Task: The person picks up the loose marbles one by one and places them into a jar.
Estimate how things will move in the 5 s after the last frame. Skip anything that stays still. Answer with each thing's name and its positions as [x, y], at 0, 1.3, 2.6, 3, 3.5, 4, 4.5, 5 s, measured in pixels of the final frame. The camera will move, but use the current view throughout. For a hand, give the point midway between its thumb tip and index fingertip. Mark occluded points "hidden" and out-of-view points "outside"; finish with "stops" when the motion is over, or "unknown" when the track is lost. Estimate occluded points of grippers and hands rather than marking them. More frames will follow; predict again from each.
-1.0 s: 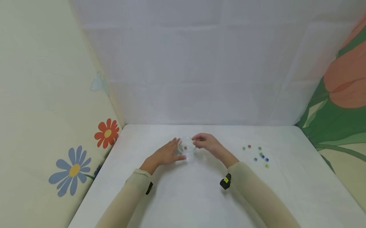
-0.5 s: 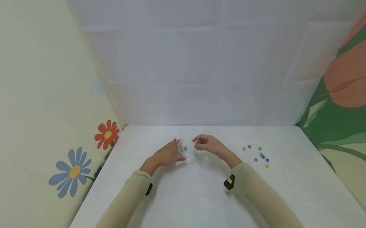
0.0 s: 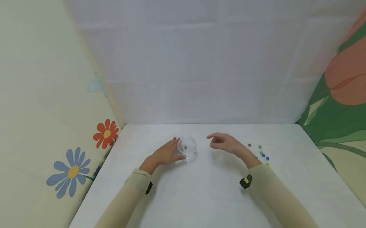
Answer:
right hand: [203, 142] [240, 140] [255, 143] [256, 146] [256, 147] [256, 147] [256, 146] [254, 141]

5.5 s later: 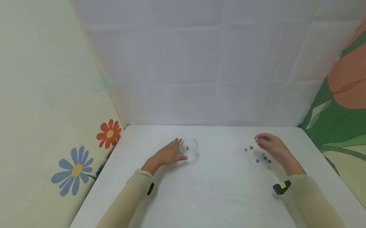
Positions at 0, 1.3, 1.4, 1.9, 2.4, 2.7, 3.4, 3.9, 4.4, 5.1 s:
green glass marble: [256, 138] [240, 133] [238, 133] [231, 133] [225, 133] [221, 133] [213, 134] [207, 135] [202, 136] [196, 139]
right hand: [250, 137] [233, 135] [232, 134] [225, 134] [219, 135] [215, 135] [207, 135] [201, 136] [196, 138] [190, 140]

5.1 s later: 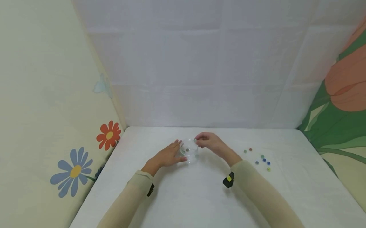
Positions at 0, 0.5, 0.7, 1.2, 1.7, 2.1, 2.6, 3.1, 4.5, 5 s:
right hand: [189, 141] [189, 140] [190, 139] [195, 138] [205, 140] [218, 140] [234, 141] [247, 144] [263, 162] [263, 163]

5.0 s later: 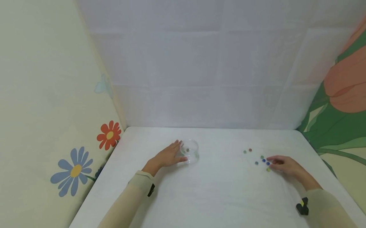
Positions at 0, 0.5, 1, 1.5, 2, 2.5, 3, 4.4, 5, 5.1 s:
blue glass marble: [268, 163] [268, 163] [268, 163] [269, 158] [265, 151] [259, 148] [253, 145] [236, 140] [229, 139] [228, 139]
right hand: [263, 163] [263, 163] [263, 163] [264, 160] [259, 152] [252, 148] [246, 146] [230, 141] [222, 140] [221, 140]

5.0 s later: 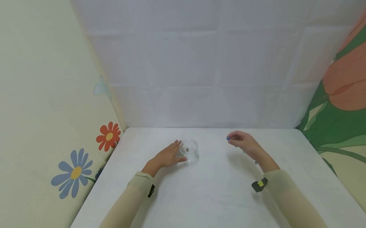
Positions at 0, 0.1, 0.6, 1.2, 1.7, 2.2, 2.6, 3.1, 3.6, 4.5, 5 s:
blue glass marble: [228, 138] [227, 138] [222, 139] [212, 139] [205, 140] [200, 140] [196, 141] [193, 151] [190, 161] stops
right hand: [222, 140] [221, 139] [215, 140] [206, 141] [198, 141] [193, 142] [189, 142] [186, 141] [188, 140] [216, 139] [232, 142]

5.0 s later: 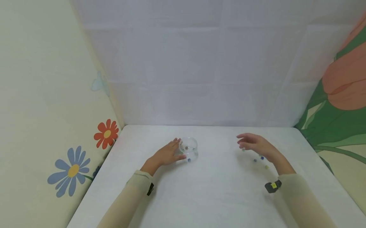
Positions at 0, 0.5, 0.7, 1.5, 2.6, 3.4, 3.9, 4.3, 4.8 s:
yellow-green glass marble: [266, 167] [266, 167] [266, 167] [266, 167] [266, 167] [263, 157] [255, 150] [245, 146] [237, 143]
right hand: [231, 140] [245, 147] [248, 149] [256, 158] [260, 169] [255, 157] [247, 149] [237, 145] [229, 142]

